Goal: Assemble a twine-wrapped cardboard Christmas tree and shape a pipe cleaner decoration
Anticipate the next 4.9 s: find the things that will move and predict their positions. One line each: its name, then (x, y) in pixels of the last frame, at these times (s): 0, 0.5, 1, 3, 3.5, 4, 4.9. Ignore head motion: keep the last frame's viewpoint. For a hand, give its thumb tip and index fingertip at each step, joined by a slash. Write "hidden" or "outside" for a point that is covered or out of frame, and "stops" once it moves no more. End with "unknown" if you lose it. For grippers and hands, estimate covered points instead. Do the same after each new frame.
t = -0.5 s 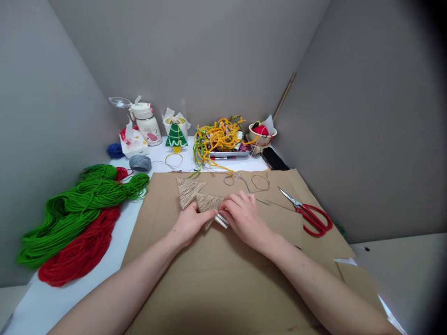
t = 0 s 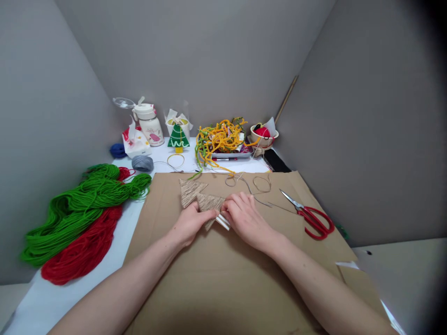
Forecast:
white tape backing strip: (223, 223) (223, 223) (224, 223) (217, 216) stops

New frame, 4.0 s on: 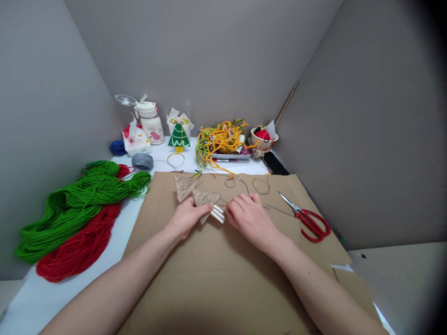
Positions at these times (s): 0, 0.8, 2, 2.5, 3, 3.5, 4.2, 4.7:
white tape backing strip: (217, 217) (218, 219) (221, 218) (221, 228) stops
right hand: (231, 209)/(232, 214) (231, 211)/(230, 213) (231, 209)/(231, 210) (227, 208)/(226, 202) (226, 210)/(222, 204) (226, 211)/(222, 207) stops

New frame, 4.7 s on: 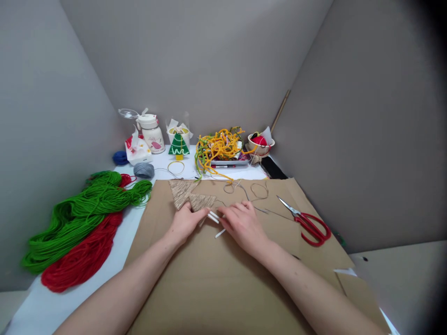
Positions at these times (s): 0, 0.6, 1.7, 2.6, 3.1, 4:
white tape backing strip: (213, 219) (214, 219) (214, 220) (223, 204) hidden hidden
left hand: (208, 209)/(198, 213) (208, 209)/(200, 211) (209, 209)/(199, 214) (208, 208)/(201, 210) (206, 204)/(201, 203) (206, 207)/(199, 209)
right hand: (223, 218)/(220, 215) (225, 216)/(221, 215) (225, 215)/(225, 218) (232, 210)/(232, 212) (224, 218)/(222, 208) (223, 218)/(219, 212)

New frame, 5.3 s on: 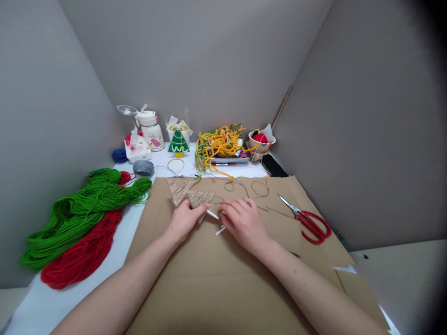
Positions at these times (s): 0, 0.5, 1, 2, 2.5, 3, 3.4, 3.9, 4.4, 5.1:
twine-wrapped cardboard Christmas tree: (193, 197) (193, 197) (195, 198) (196, 198) (196, 198) (181, 190) (199, 199) (204, 201) (194, 197) (202, 201)
jute twine strand: (243, 186) (243, 186) (243, 186) (243, 186) (243, 186) (243, 186) (243, 186) (240, 189) (243, 197) (239, 189)
white tape backing strip: (213, 215) (213, 214) (213, 215) (215, 215) (213, 215) (211, 223) (212, 234) stops
left hand: (207, 204)/(199, 208) (207, 205)/(199, 207) (208, 205)/(199, 209) (208, 206)/(200, 209) (208, 206)/(200, 208) (197, 192)/(194, 195) (214, 207)/(213, 203) (217, 212)/(219, 207) (211, 203)/(211, 197) (217, 213)/(212, 207)
right hand: (225, 213)/(222, 212) (222, 217)/(223, 221) (222, 216)/(223, 220) (225, 212)/(226, 216) (222, 215)/(223, 217) (227, 218)/(223, 220) (233, 201)/(231, 187) (231, 201)/(229, 206) (216, 218)/(217, 224) (229, 205)/(228, 208)

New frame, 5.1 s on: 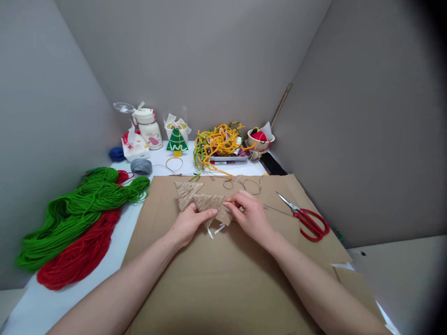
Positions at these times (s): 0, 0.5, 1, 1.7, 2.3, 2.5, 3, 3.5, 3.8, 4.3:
twine-wrapped cardboard Christmas tree: (200, 200) (199, 198) (188, 194) (199, 200) (199, 201) (196, 198) (189, 196) (197, 200) (199, 200) (188, 196)
jute twine strand: (237, 187) (241, 189) (241, 195) (238, 187) (238, 189) (240, 191) (238, 196) (235, 187) (235, 186) (235, 199)
left hand: (215, 211)/(211, 206) (214, 208)/(213, 203) (208, 201)/(203, 197) (216, 209)/(209, 206) (216, 209)/(212, 204) (212, 205)/(208, 201) (208, 202)/(203, 199) (214, 210)/(208, 205) (217, 210)/(212, 205) (208, 201)/(206, 197)
right hand: (227, 203)/(227, 207) (225, 205)/(221, 210) (211, 227)/(209, 228) (227, 204)/(227, 208) (227, 203)/(226, 207) (222, 210)/(218, 213) (213, 225)/(210, 225) (229, 205)/(226, 207) (228, 202)/(226, 206) (214, 219)/(210, 224)

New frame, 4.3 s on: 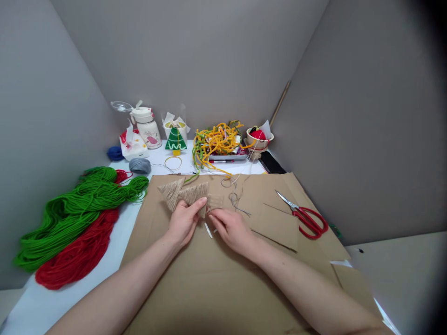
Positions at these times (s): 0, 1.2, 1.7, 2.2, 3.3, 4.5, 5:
twine-wrapped cardboard Christmas tree: (187, 195) (195, 196) (186, 196) (195, 198) (185, 196) (192, 195) (197, 198)
jute twine strand: (234, 197) (234, 188) (234, 196) (232, 186) (234, 196) (232, 189) (234, 189)
left hand: (206, 200)/(205, 195) (212, 205)/(211, 201) (206, 200)/(204, 198) (212, 206)/(209, 202) (205, 200)/(204, 198) (210, 204)/(209, 201) (213, 206)/(212, 202)
right hand: (213, 218)/(209, 223) (224, 205)/(220, 210) (212, 224)/(210, 224) (228, 205)/(225, 206) (213, 221)/(207, 218) (223, 211)/(217, 213) (224, 207)/(217, 210)

